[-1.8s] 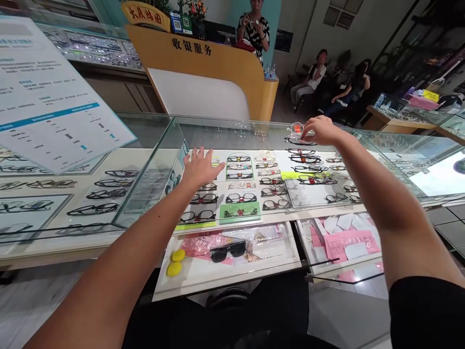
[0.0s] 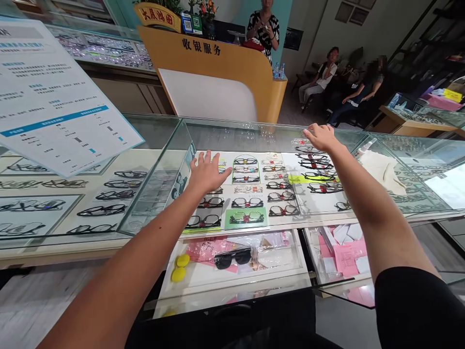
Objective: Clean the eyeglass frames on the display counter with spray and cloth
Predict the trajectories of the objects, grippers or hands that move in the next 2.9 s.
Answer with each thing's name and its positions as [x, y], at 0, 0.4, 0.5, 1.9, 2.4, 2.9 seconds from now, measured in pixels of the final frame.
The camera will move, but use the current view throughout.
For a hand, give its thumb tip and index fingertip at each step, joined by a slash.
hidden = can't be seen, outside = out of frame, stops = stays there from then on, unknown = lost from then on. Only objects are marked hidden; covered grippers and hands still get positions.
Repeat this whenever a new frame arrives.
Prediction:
bunch of black eyeglasses with red tags: [282, 204] [282, 204] [282, 204] [279, 205] [254, 273] [274, 189]
left hand: [230, 167]/[218, 155] [233, 166]/[219, 154] [233, 166]/[219, 154] [210, 173]/[209, 166] [155, 177]/[148, 167] [155, 177]/[148, 168]
right hand: [304, 131]/[307, 132] [289, 240]/[287, 239] [287, 251]/[286, 252] [283, 212]/[285, 212] [258, 280]/[262, 276] [278, 196]/[280, 195]

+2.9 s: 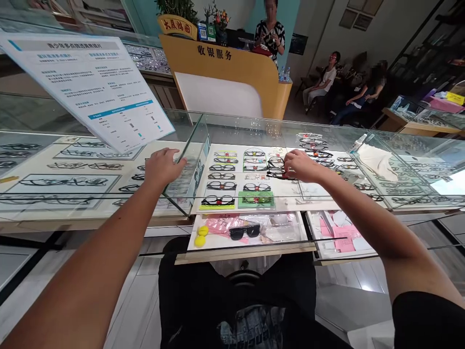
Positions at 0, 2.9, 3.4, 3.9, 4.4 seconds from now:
right hand: [284, 174]/[285, 175] [277, 173]/[275, 169] unknown

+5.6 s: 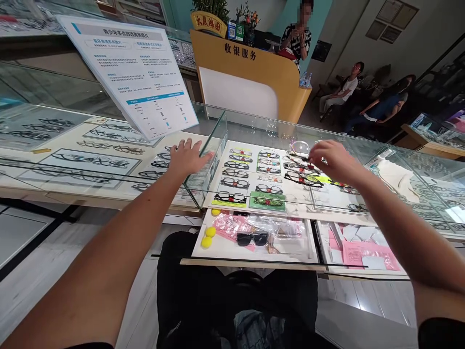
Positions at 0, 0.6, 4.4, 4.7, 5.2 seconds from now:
thin-rimmed eyeglasses with red tag: hidden hidden [274, 195] [265, 236] [295, 136]
right hand: [308, 160]/[307, 167] [300, 157]/[299, 160] [279, 202]/[278, 199] [279, 238]/[279, 240] [298, 140]/[296, 142]

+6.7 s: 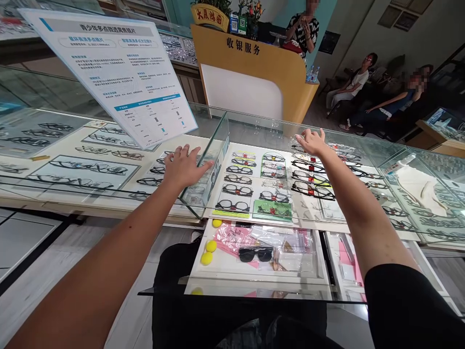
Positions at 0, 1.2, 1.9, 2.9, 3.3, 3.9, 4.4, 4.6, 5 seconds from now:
white drawer: [258, 257] [258, 257] [258, 257] [258, 257] [258, 257] [268, 241] [275, 237] hidden hidden
hinged glass cabinet door: [258, 293] [258, 293] [258, 293] [258, 293] [268, 274] [270, 229] [273, 220] [271, 217] [270, 215]
left hand: [212, 160]/[198, 148] [214, 157]/[199, 147] [215, 157]/[198, 147] [239, 237]/[238, 200] [230, 270]/[237, 224] [235, 240]/[230, 200] [239, 225]/[231, 190] [235, 215]/[228, 190] [232, 208]/[222, 193]
right hand: [297, 135]/[299, 136] [385, 244]/[376, 224] [387, 234]/[391, 212] [377, 203]/[376, 191] [379, 206]/[374, 196] [369, 203]/[368, 194] [402, 187]/[406, 183] [402, 185]/[405, 187] [443, 193]/[437, 187]

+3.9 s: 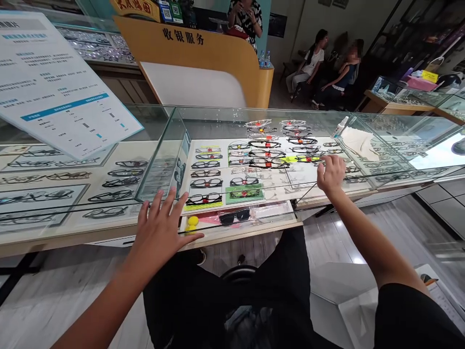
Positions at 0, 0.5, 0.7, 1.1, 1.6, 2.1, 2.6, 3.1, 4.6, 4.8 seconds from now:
dark round-rimmed eyeglasses: [264, 144] [264, 144] [264, 144] [264, 144] [264, 144] [264, 144] [264, 144] [264, 144] [269, 140] [228, 112]
hinged glass cabinet door: [236, 208] [238, 200] [238, 199] [238, 198] [235, 200] stops
cream cleaning cloth: [360, 143] [360, 143] [358, 140] [358, 140] [326, 167] [232, 217] hidden hidden [173, 144] [173, 144]
small white spray bottle: [341, 126] [341, 126] [341, 126] [341, 126] [341, 126] [341, 126] [341, 126] [340, 125] [345, 126] [331, 103]
left hand: [202, 226]/[188, 191] [201, 211]/[186, 181] [198, 204]/[184, 183] [195, 199]/[183, 188] [202, 199]/[193, 189] [236, 192]/[231, 189] unknown
right hand: [318, 165]/[318, 158] [344, 147]/[348, 143] [345, 146]/[349, 147] [371, 143]/[368, 140] [325, 144]/[327, 138] [221, 176]/[229, 182] [289, 113]/[288, 122] [333, 127]/[345, 124] [337, 129]/[340, 130] [320, 106]/[321, 113]

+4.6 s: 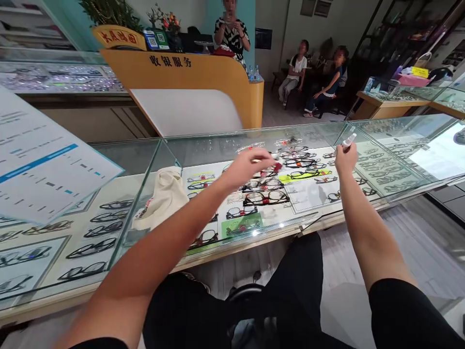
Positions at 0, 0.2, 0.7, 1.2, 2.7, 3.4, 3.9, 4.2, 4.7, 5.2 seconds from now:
dark round-rimmed eyeglasses: [267, 171] [218, 146] [210, 153] [207, 148] [218, 149] [217, 147] [190, 139] [213, 141] [218, 141] [231, 142]
small white spray bottle: [349, 142] [332, 123] [211, 146] [172, 146] [183, 147] [178, 147] [151, 146] [177, 147] [184, 147] [181, 148]
left hand: [278, 162]/[275, 166] [217, 150]/[222, 145] [196, 158]/[212, 154] [188, 155]/[207, 149] [210, 155]/[209, 157] [208, 154]/[206, 155] [188, 141]/[186, 146] [210, 151]/[209, 154] [210, 153]/[213, 151] [205, 150]/[184, 149]
right hand: [340, 145]/[344, 146] [320, 127]/[321, 133] [214, 157]/[211, 151] [212, 158]/[201, 146] [242, 134]/[249, 123] [219, 156]/[214, 151] [219, 158]/[223, 163] [201, 167]/[203, 150] [202, 164]/[202, 148] [212, 153]/[212, 141]

